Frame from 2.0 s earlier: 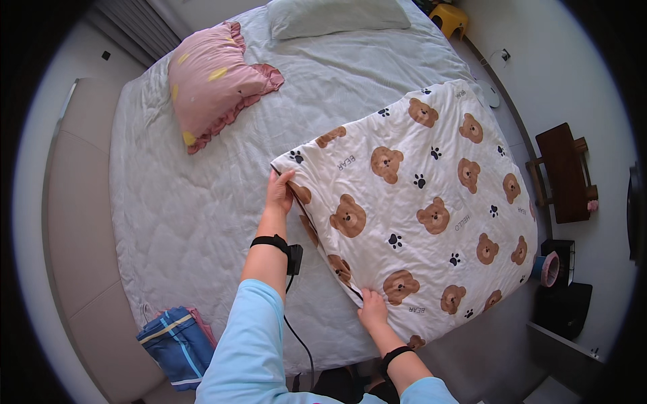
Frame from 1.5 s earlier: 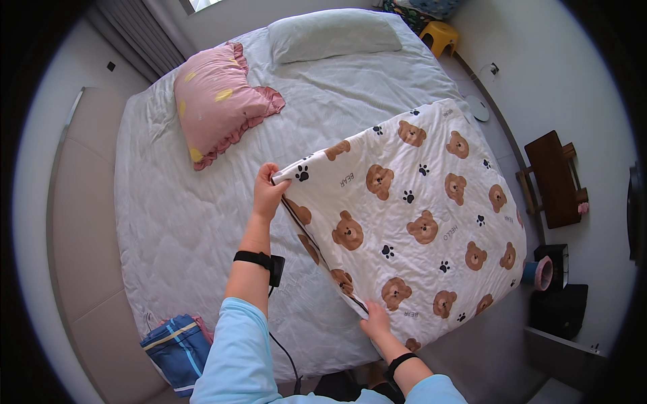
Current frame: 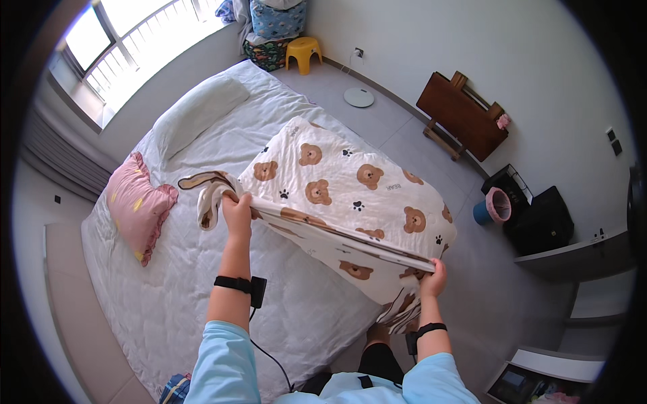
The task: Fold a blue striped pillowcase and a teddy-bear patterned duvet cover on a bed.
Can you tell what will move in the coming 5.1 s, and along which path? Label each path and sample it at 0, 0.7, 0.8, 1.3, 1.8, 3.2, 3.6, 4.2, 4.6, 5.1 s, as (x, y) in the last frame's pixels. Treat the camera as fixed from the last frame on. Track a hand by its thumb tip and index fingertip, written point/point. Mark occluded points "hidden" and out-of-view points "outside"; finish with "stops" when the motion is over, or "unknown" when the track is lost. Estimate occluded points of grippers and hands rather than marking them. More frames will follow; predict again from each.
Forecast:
white teddy-bear patterned duvet cover: (334, 214) (362, 193) (362, 193) (369, 197) (364, 224) (362, 270) (369, 279) (370, 281) (365, 260) (323, 215)
left hand: (247, 192)/(240, 192) (343, 207)/(337, 210) (347, 245)/(341, 252) (367, 234)/(366, 233) (377, 298)/(376, 305) (374, 371)/(385, 353) (362, 364)/(376, 351) (375, 366)/(382, 359) (366, 339)/(380, 333) (258, 228)/(271, 223)
right hand: (430, 265)/(431, 258) (400, 219)/(399, 222) (390, 260)/(384, 272) (443, 274)/(432, 268) (403, 314)/(400, 309) (409, 318)/(395, 318) (458, 298)/(449, 288) (465, 305)/(455, 301) (458, 274)/(451, 272) (360, 163)/(360, 151)

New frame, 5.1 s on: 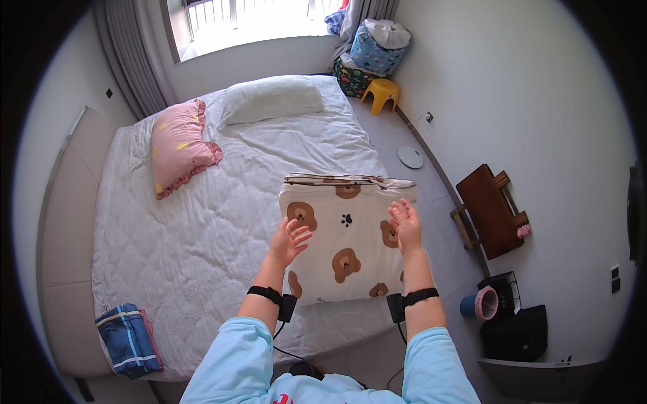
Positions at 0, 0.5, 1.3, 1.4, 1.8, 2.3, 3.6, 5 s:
white teddy-bear patterned duvet cover: (344, 240) (345, 239) (339, 242) (341, 243) (349, 254) (347, 257) (343, 250) (335, 252)
left hand: (290, 222)/(301, 224) (315, 278)/(299, 271) (307, 273)/(296, 269) (309, 267)/(295, 261) (309, 293)/(308, 292) (306, 251)/(280, 239) (288, 239)/(289, 231) (292, 294)/(289, 296)
right hand: (397, 213)/(401, 204) (398, 314)/(398, 315) (381, 262)/(394, 261) (380, 262)/(391, 261) (396, 304)/(394, 299) (395, 254)/(404, 255) (388, 233)/(389, 231) (384, 273)/(380, 276)

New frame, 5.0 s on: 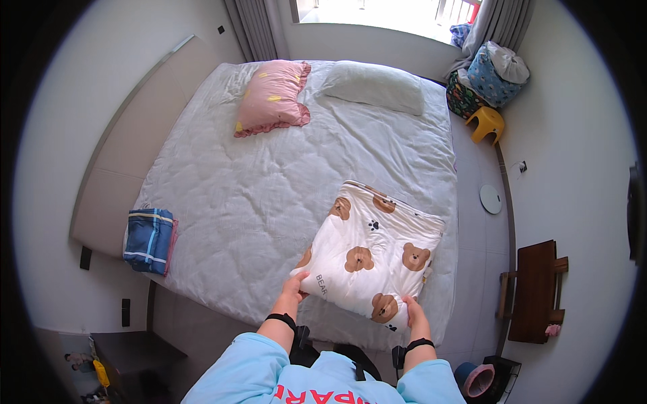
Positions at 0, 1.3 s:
white teddy-bear patterned duvet cover: (371, 252) (282, 243)
left hand: (309, 270)/(307, 270) (268, 237)/(270, 238)
right hand: (404, 297)/(399, 297) (319, 305)/(323, 298)

